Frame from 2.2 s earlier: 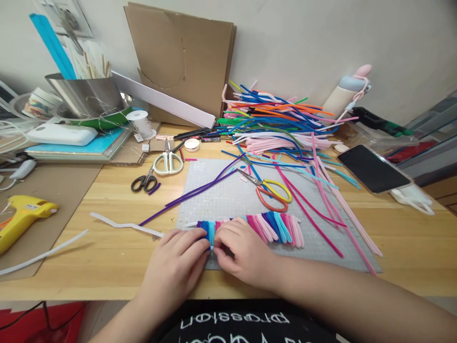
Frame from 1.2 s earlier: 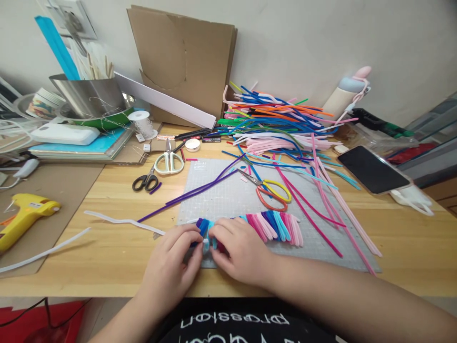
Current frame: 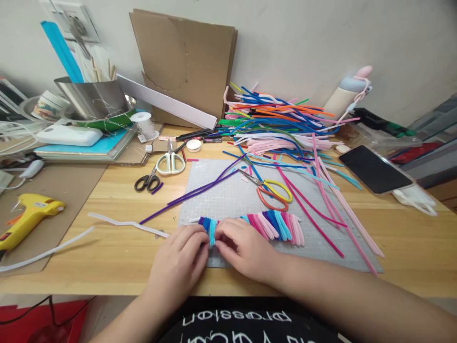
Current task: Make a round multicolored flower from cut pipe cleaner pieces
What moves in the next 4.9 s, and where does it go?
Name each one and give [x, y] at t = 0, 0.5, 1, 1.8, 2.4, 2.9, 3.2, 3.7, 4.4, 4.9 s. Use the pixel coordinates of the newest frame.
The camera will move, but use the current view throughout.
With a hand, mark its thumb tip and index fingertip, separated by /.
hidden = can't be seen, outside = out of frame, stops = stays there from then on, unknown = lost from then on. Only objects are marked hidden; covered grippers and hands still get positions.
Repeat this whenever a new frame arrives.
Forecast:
left hand: [206, 244]/[210, 242] [211, 248]/[216, 247] [208, 245]/[214, 242] [210, 258]/[216, 259] [212, 244]/[215, 251] [211, 244]/[216, 249] [213, 245]/[217, 250] [210, 244]/[213, 250] [209, 242]/[213, 246] [208, 239]/[212, 243]
right hand: [220, 243]/[218, 246] [220, 244]/[219, 250] [237, 245]/[236, 248] [221, 264]/[217, 255] [225, 246]/[214, 243] [225, 246]/[215, 243] [224, 247]/[215, 243] [223, 250]/[218, 242] [220, 244]/[216, 243] [221, 239]/[215, 235]

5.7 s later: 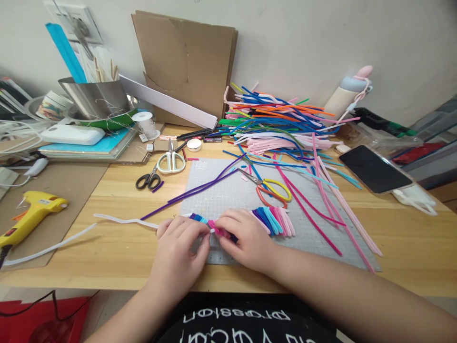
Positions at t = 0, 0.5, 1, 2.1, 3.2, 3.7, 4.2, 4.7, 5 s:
left hand: [207, 233]/[209, 237] [214, 239]/[219, 236] [211, 236]/[215, 237] [209, 236]/[214, 237] [211, 234]/[215, 234] [208, 235]/[212, 235] [210, 232]/[209, 239] [211, 233]/[209, 243] [208, 234]/[206, 245]
right hand: [219, 236]/[215, 233] [219, 238]/[217, 236] [219, 237]/[214, 233] [221, 234]/[218, 238] [219, 233]/[220, 236] [220, 229]/[222, 236] stops

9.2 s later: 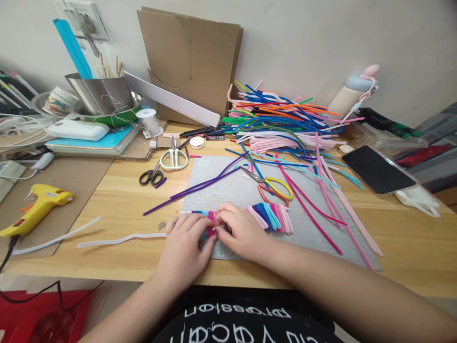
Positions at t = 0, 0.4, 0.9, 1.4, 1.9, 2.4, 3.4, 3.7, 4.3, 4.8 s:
left hand: [213, 235]/[214, 228] [212, 235]/[208, 233] [212, 235]/[210, 231] [208, 235]/[214, 225] [212, 236]/[215, 227] [206, 230]/[212, 225] [206, 226]/[208, 230] [205, 226]/[209, 230] [206, 227]/[206, 229] [207, 239]/[210, 230]
right hand: [220, 228]/[218, 230] [218, 233]/[216, 234] [218, 232]/[218, 236] [218, 227]/[218, 230] [217, 223]/[218, 228] [217, 228]/[213, 230] [220, 234]/[211, 237] [220, 234]/[211, 237] [220, 235]/[211, 237] [215, 235]/[213, 234]

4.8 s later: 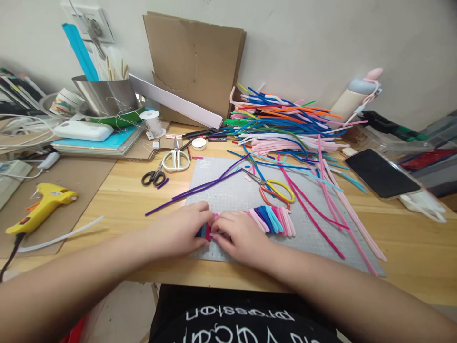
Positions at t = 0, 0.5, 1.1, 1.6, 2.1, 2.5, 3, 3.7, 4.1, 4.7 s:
multicolored pipe cleaner strip with white stem: [244, 220] [243, 219] [242, 220] [242, 221] [242, 221] [242, 220] [243, 225] [242, 223] [241, 226] [243, 232]
left hand: [208, 240]/[211, 231] [212, 239]/[214, 230] [208, 239]/[212, 229] [212, 231]/[219, 227] [210, 230]/[212, 230] [213, 229]/[219, 221] [221, 222]/[223, 219] [216, 220]/[219, 220] [221, 224]/[222, 225] [218, 224]/[220, 228]
right hand: [216, 236]/[214, 236] [217, 240]/[217, 240] [222, 241]/[220, 242] [230, 241]/[223, 230] [221, 245]/[214, 235] [223, 248]/[219, 236] [228, 228]/[224, 228] [229, 222]/[229, 224] [225, 230]/[224, 230] [226, 224]/[226, 220]

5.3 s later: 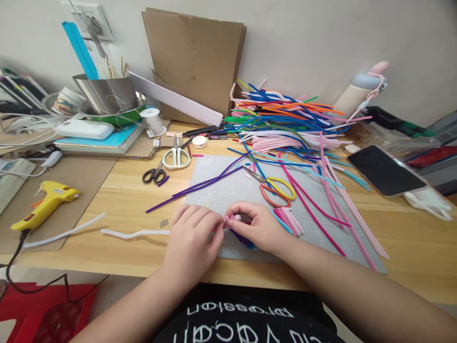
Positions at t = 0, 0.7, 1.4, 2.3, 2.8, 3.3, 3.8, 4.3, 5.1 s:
multicolored pipe cleaner strip with white stem: [241, 231] [241, 231] [244, 231] [242, 223] [257, 215] [265, 216] [256, 212] [248, 215] [243, 211]
left hand: [220, 222]/[222, 227] [220, 223]/[222, 227] [222, 222]/[223, 226] [225, 210]/[227, 213] [227, 200]/[225, 203] [228, 203]/[225, 205] [227, 204]/[225, 207] [226, 203]/[226, 206] [231, 206]/[230, 208]
right hand: [227, 221]/[226, 222] [227, 221]/[226, 222] [232, 216]/[237, 222] [235, 215]/[231, 216] [252, 221]/[243, 215] unknown

